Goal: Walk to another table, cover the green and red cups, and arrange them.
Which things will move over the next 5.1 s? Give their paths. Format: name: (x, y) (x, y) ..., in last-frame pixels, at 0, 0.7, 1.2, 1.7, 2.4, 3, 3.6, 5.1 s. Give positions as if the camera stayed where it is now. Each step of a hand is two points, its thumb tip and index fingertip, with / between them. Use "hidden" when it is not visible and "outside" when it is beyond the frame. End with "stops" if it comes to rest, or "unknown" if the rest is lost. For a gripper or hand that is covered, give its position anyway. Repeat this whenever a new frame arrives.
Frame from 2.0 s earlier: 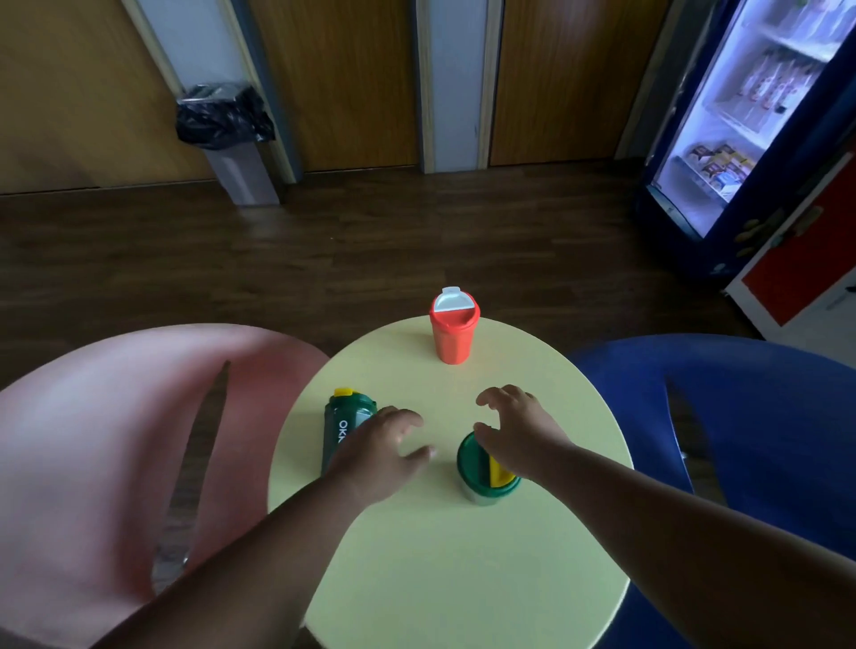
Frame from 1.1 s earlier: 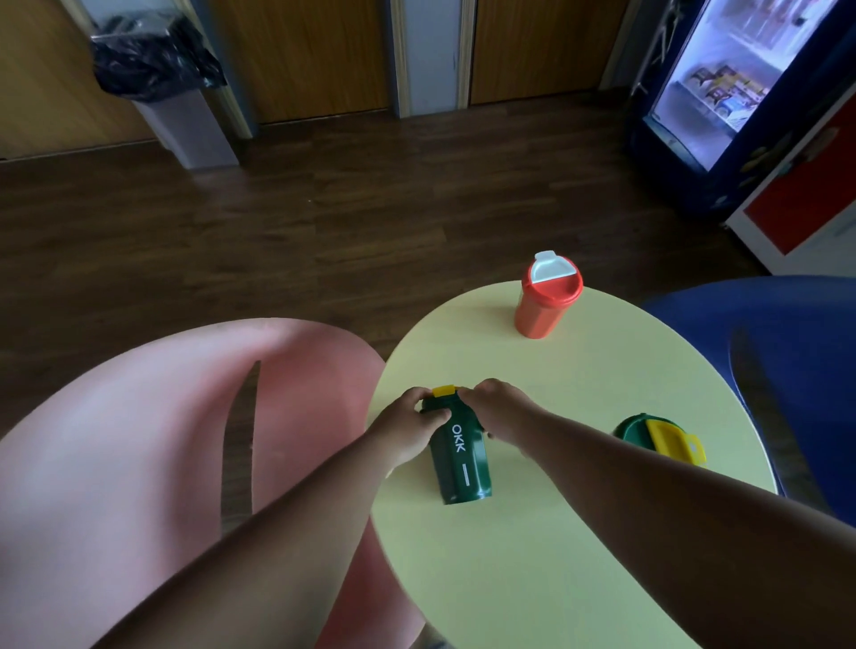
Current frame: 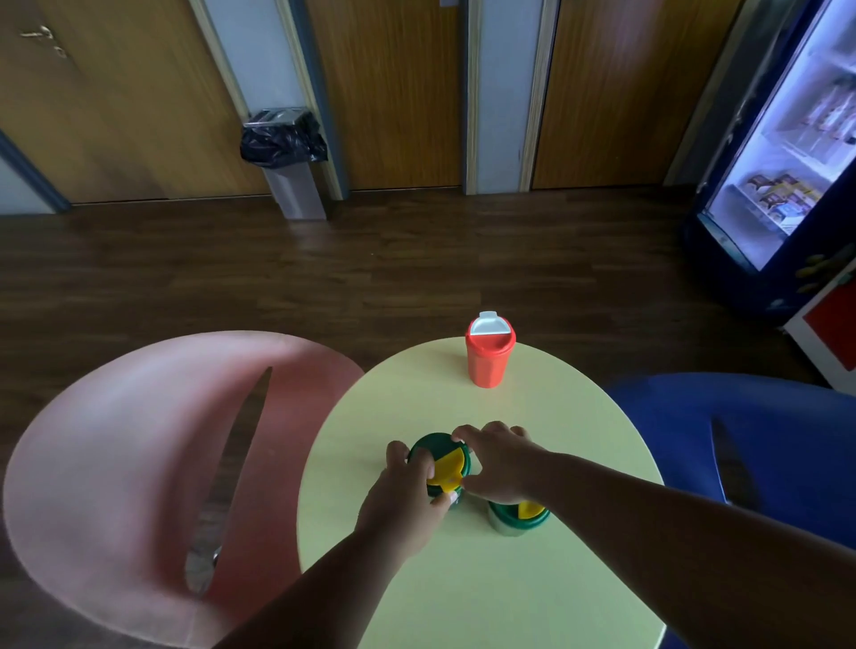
bright red cup with white lid flap: (490, 351) (490, 351) (490, 349) (489, 354) (497, 414) (491, 430) stops
left hand: (454, 492)/(429, 474) (461, 385)/(449, 363) (490, 339)/(480, 314) (487, 339)/(478, 315) (499, 400)/(492, 366) (490, 423)/(470, 388) (472, 493)/(451, 431) (452, 500)/(462, 427)
right hand: (460, 481)/(452, 436) (508, 361)/(511, 358) (505, 345)/(527, 343) (500, 345)/(505, 344) (510, 397)/(505, 386) (500, 422)/(502, 398) (475, 462)/(491, 394) (499, 395)/(505, 394)

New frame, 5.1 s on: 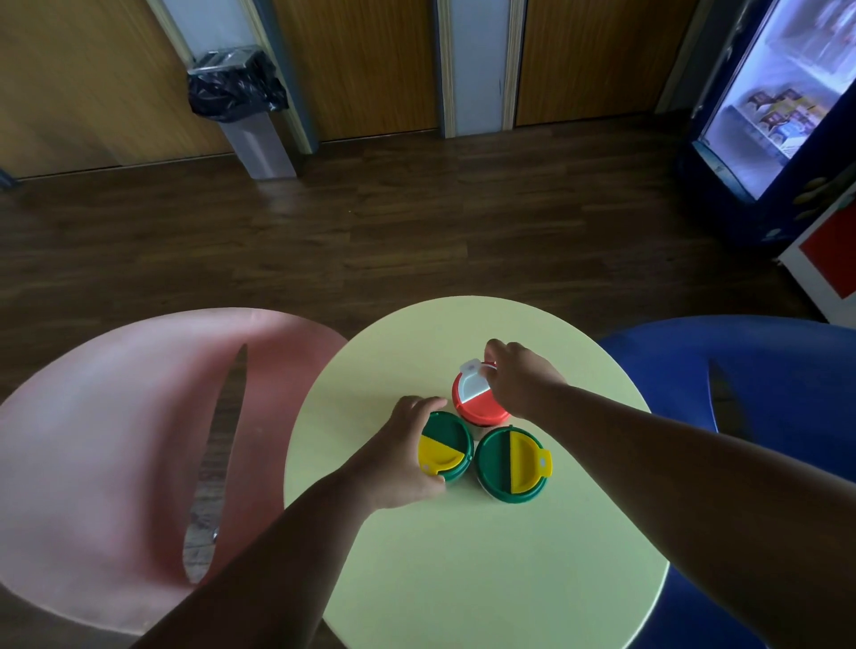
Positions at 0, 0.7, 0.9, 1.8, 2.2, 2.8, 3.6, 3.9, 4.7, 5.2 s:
left hand: (439, 481)/(446, 402) (450, 482)/(437, 388) (443, 481)/(442, 389) (454, 469)/(440, 400) (453, 471)/(441, 401) (452, 474)/(448, 403) (456, 427)/(440, 379) (469, 380)/(462, 345) (467, 382)/(468, 355) (464, 394)/(455, 360)
right hand: (485, 362)/(492, 361) (482, 383)/(479, 354) (482, 383)/(480, 357) (511, 514)/(511, 415) (502, 499)/(518, 419) (495, 496)/(522, 417) (493, 449)/(524, 398) (513, 390)/(515, 360) (510, 385)/(507, 368) (503, 406)/(519, 385)

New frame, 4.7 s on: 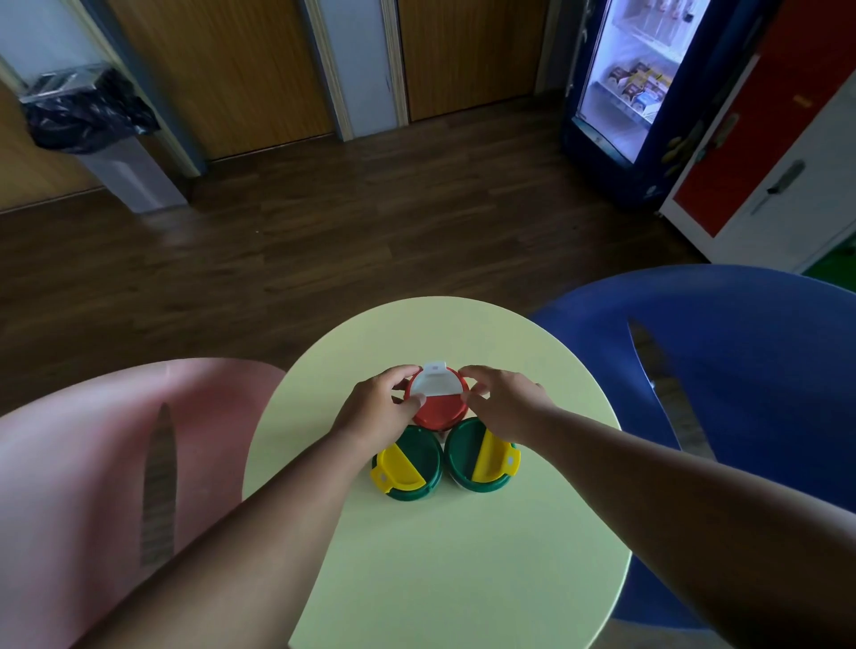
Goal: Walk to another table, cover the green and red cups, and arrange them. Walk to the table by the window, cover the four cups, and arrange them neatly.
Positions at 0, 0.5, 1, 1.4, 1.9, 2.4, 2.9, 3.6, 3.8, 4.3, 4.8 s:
left hand: (421, 390)/(416, 362) (421, 403)/(404, 371) (438, 482)/(411, 398) (437, 481)/(408, 407) (433, 488)/(410, 406) (428, 472)/(400, 407) (256, 500)/(249, 497) outside unknown
right hand: (463, 383)/(456, 366) (461, 406)/(472, 381) (479, 493)/(481, 412) (474, 492)/(480, 414) (473, 490)/(482, 415) (471, 461)/(478, 402) (339, 453)/(340, 431) outside outside unknown

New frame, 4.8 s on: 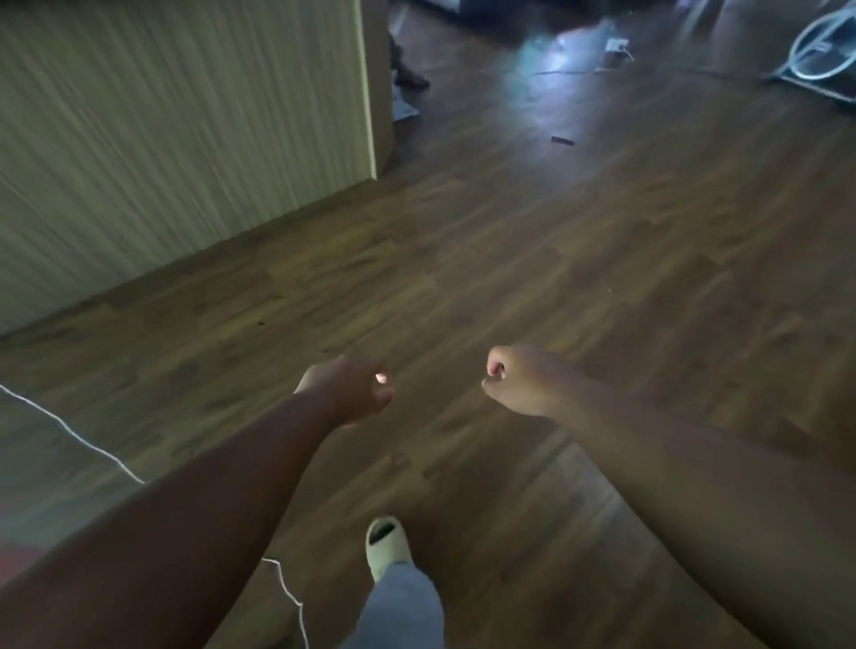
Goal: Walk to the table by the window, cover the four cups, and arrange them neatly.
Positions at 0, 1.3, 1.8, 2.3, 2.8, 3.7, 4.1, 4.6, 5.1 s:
left hand: (392, 390)/(389, 382) (7, 181)/(2, 188) outside outside outside unknown
right hand: (485, 380)/(492, 377) (57, 144)/(63, 143) outside outside outside unknown

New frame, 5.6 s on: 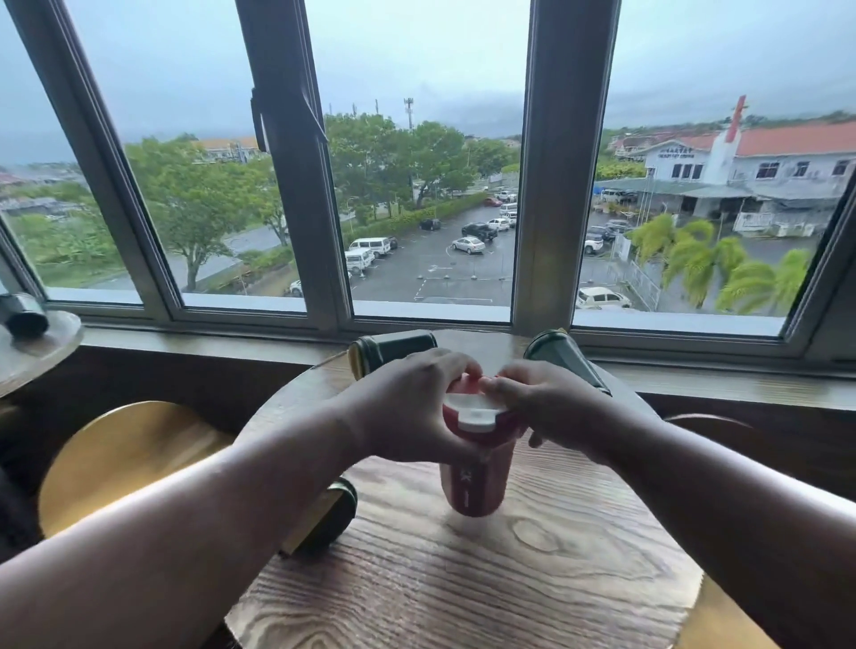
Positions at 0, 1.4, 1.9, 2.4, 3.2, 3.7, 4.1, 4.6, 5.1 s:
dark red cup with white lid flap: (477, 448) (472, 422) (472, 422) (472, 422) (472, 422) (472, 422) (478, 418) stops
dark green cup with yellow lid flap: (318, 515) (318, 515) (311, 500) (360, 426) (378, 425) (396, 426) (407, 427) (406, 431) (404, 435)
left hand: (486, 452)/(483, 384) (307, 523)/(341, 457) unknown
right hand: (479, 383)/(492, 409) (339, 472)/(346, 450) (322, 504)/(344, 484) (338, 376)/(358, 359) (380, 377)/(386, 360) (442, 371)/(448, 346) (474, 424)/(456, 357) (468, 421)/(461, 354) (444, 324)/(452, 330)

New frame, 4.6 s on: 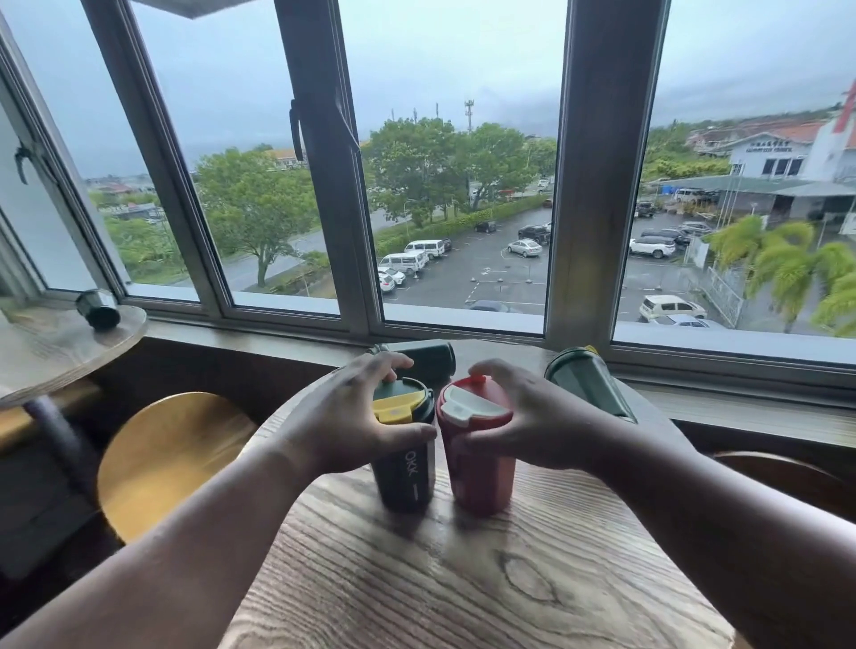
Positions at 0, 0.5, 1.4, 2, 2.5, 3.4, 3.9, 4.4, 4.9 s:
left hand: (432, 432)/(414, 360) (384, 348)/(374, 348) (393, 363)/(391, 319) (408, 372)/(427, 331) (413, 374)/(434, 335) (444, 344)/(451, 331) (584, 350)/(577, 331) (600, 377)/(563, 373) (585, 360)/(572, 339)
right hand: (454, 446)/(463, 372) (449, 338)/(460, 344) (409, 328)/(419, 346) (421, 339)/(424, 367) (423, 345)/(431, 370) (449, 339)/(476, 360) (601, 359)/(617, 370) (610, 383)/(601, 398) (589, 376)/(601, 359)

